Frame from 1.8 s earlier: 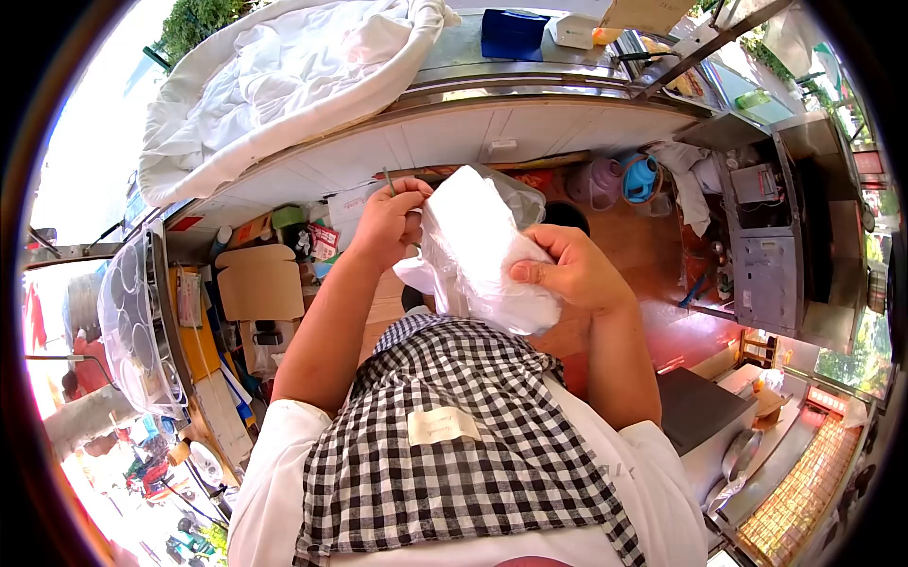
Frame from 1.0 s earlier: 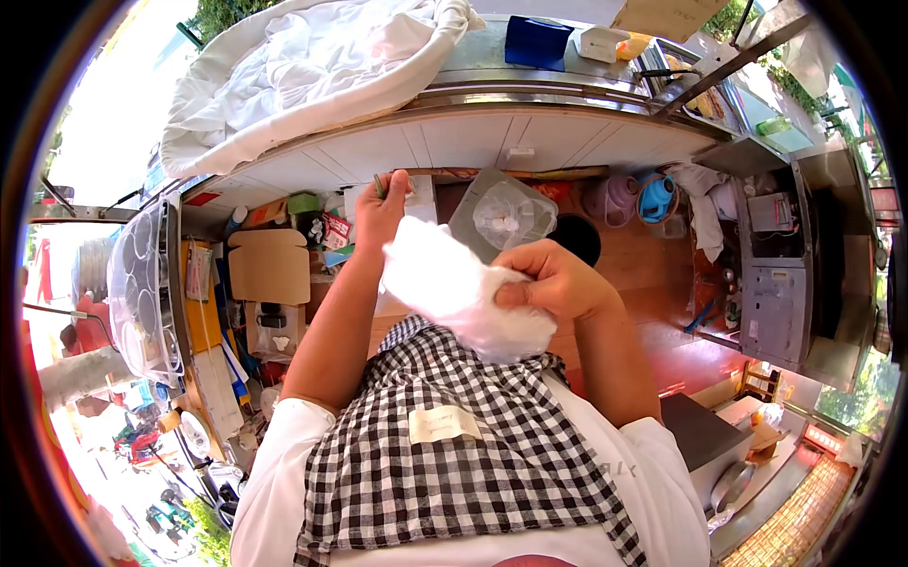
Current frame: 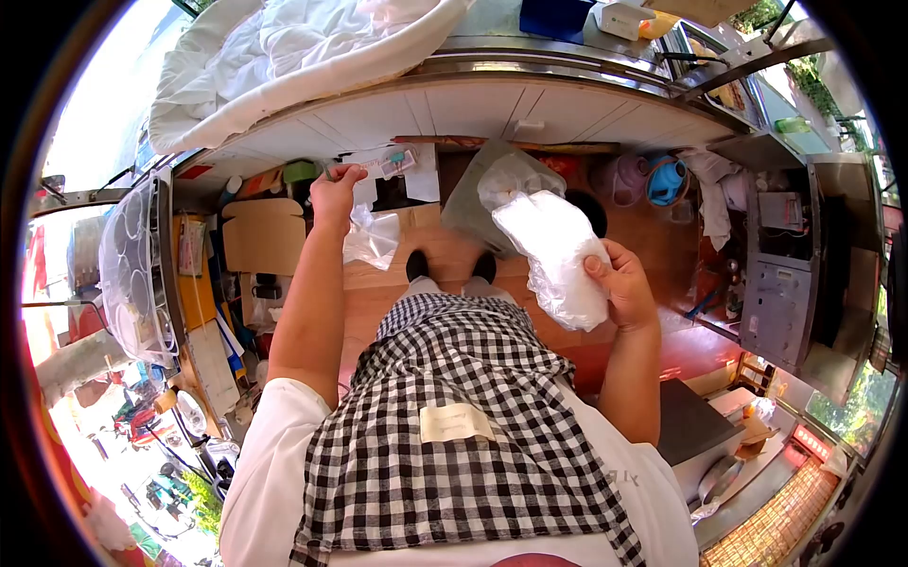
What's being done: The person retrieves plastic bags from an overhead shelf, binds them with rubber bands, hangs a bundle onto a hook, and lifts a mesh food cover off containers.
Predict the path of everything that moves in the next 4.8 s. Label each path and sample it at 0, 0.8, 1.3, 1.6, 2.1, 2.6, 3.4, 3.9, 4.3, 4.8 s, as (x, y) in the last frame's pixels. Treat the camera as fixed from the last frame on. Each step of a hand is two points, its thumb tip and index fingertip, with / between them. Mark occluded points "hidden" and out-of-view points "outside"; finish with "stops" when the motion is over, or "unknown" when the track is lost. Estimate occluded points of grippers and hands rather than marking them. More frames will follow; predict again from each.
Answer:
stack of white plastic bags: (558, 258) (570, 256) (567, 233) (570, 208) (518, 189) (520, 207) (497, 214) (495, 205) (521, 212) (507, 207)
green wire hanger loop: (331, 173) (325, 170) (333, 185) (408, 197) (470, 208) (467, 228) hidden hidden hidden (412, 213)
small crumpled white plastic bag: (372, 237) (373, 212) (392, 212) (457, 222) (453, 227) (447, 233) hidden hidden (416, 197) (444, 286)
left hand: (355, 168)/(356, 168) (333, 161)/(328, 162) (347, 179)/(359, 194) (439, 190)/(447, 209) (508, 210)/(508, 201) (509, 240)/(506, 216) (471, 216)/(490, 214) (464, 214)/(468, 204) (493, 216)/(479, 195) (450, 209)/(446, 218)
right hand: (589, 259)/(578, 251) (600, 257)/(589, 249) (595, 231)/(584, 224) (594, 212)/(586, 206) (511, 258)/(520, 226) (503, 273)/(515, 244) (551, 215)/(535, 205) (530, 202)/(518, 193) (527, 206)/(518, 194) (537, 208)/(535, 200)

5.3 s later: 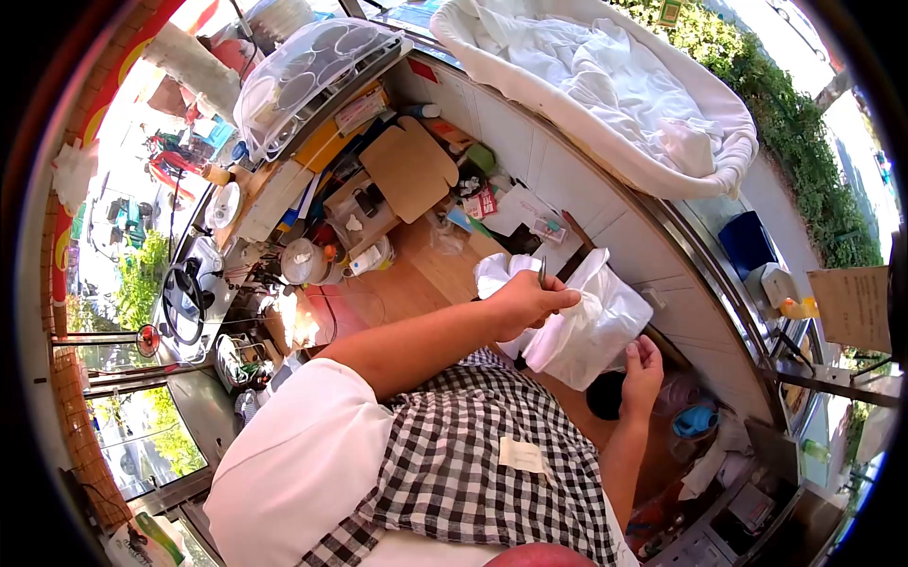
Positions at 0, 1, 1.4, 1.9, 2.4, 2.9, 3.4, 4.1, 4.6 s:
stack of white plastic bags: (589, 323) (588, 297) (587, 318) (616, 342) (606, 349) (606, 350) (610, 358) (603, 358) (600, 358)
green wire hanger loop: (542, 272) (591, 310) (610, 326) (649, 328) (632, 334) (627, 337) (629, 334) (620, 336) (617, 333)
left hand: (578, 293)/(565, 300) (596, 257)/(585, 269) (587, 246)/(586, 252) (614, 300)/(609, 306) (616, 321)/(610, 327) (608, 315)/(606, 319) (608, 349)/(610, 336) (595, 330)/(600, 332) (595, 339)/(597, 336)
right hand: (633, 345)/(639, 337) (573, 326)/(579, 320) (615, 353)/(606, 352) (642, 342)/(637, 338) (622, 343)/(623, 341) (627, 355)/(623, 353) (619, 345)/(618, 345) (610, 347)/(609, 344) (606, 347)/(605, 346)

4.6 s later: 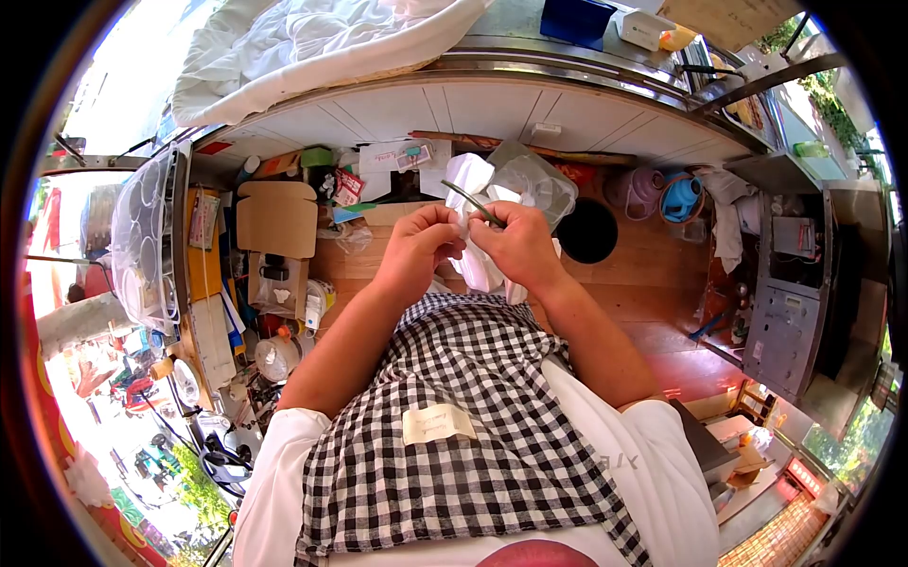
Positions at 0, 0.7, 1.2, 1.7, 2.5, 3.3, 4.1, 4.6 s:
green wire hanger loop: (474, 203) (482, 204) (475, 207) (481, 208) (483, 225) (484, 224) (476, 226) (486, 215)
left hand: (457, 227)/(458, 222) (464, 229)/(463, 226) (458, 229)/(460, 226) (442, 215)/(447, 209) (444, 211)/(449, 204) (446, 214)/(449, 210) (445, 223)/(446, 219) (456, 234)/(458, 225)
right hand: (473, 224)/(477, 222) (479, 229)/(478, 229) (474, 231)/(478, 226) (478, 223)/(484, 228) (496, 240)/(495, 241) (502, 237)/(500, 238) (492, 240)/(490, 235) (473, 236)/(472, 232)

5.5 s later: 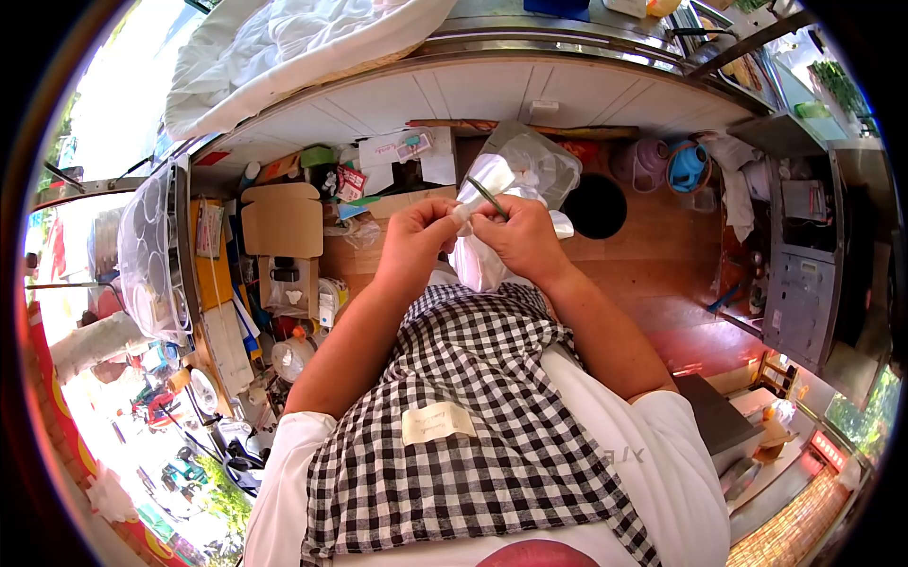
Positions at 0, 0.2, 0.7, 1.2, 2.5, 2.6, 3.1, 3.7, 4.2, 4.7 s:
stack of white plastic bags: (485, 234) (487, 237) (486, 235) (482, 224) (498, 197) (496, 195) (451, 190) (427, 194) (561, 229) (674, 230)
green wire hanger loop: (487, 197) (485, 200) (474, 210) (471, 219) (492, 196) (494, 191) (468, 176) (425, 153) (578, 161) (680, 172)
left hand: (458, 214)/(464, 215) (451, 218)/(460, 217) (446, 214)/(457, 212) (439, 206)/(450, 202) (478, 205)/(486, 192) (484, 202)/(491, 192) (420, 146)/(431, 135) (423, 139)/(435, 130) (570, 150)/(585, 128) (671, 166)/(675, 149)
right hand: (474, 220)/(480, 219) (472, 224)/(478, 223) (480, 227)/(486, 238) (485, 237)/(493, 254) (481, 216)/(499, 174) (481, 217)/(502, 163) (482, 196)/(507, 159) (469, 189)/(487, 159) (578, 186)/(579, 173) (682, 196)/(683, 189)

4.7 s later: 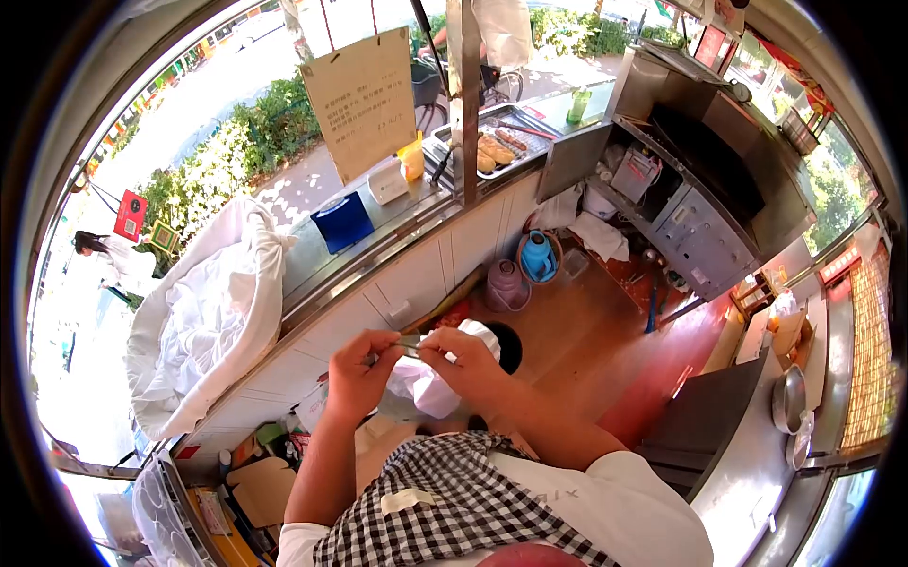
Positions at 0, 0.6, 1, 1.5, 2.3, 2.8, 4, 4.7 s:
stack of white plastic bags: (433, 380) (398, 366) (399, 376) (368, 398) (392, 357) (404, 338) (379, 347) (369, 338)
green wire hanger loop: (409, 344) (409, 307) (393, 313) (401, 313) (406, 282) (430, 279) (405, 278) (404, 279)
left hand: (396, 350)/(391, 337) (388, 316)/(390, 300) (420, 350)/(418, 342) (383, 352)/(392, 348) (393, 320)/(396, 315) (402, 311)/(406, 306) (402, 330)/(401, 313) (387, 306)/(397, 302)
right hand: (424, 355)/(425, 349) (418, 317)/(420, 315) (393, 316)/(398, 314) (407, 298)/(405, 294) (404, 275)/(412, 270) (415, 259)/(417, 260) (390, 244)/(382, 250) (379, 264)/(367, 252)

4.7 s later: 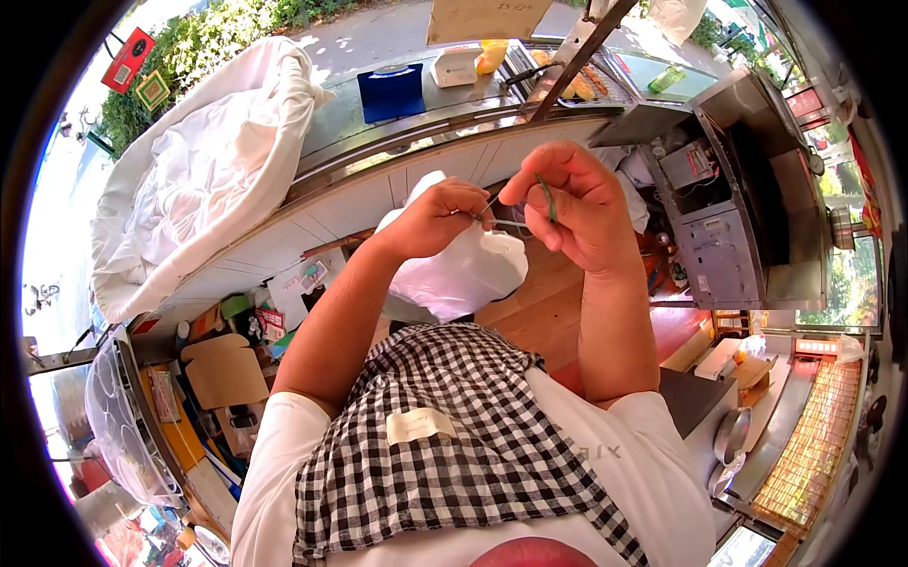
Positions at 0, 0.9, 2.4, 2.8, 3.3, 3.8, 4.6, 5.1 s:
stack of white plastic bags: (457, 262) (565, 186) (657, 63) (648, 54) (639, 42) (631, 41) (612, 42) (612, 42)
green wire hanger loop: (531, 207) (633, 122) outside outside outside outside outside hidden
left hand: (471, 220)/(485, 220) (500, 229)/(496, 189) (380, 323)/(374, 322) (374, 329)/(368, 330) (375, 339)/(366, 331) (384, 343)/(380, 338) (371, 352)/(364, 349) (378, 365)/(369, 364)
right hand: (540, 189)/(528, 165) (658, 100)/(665, 102) unknown

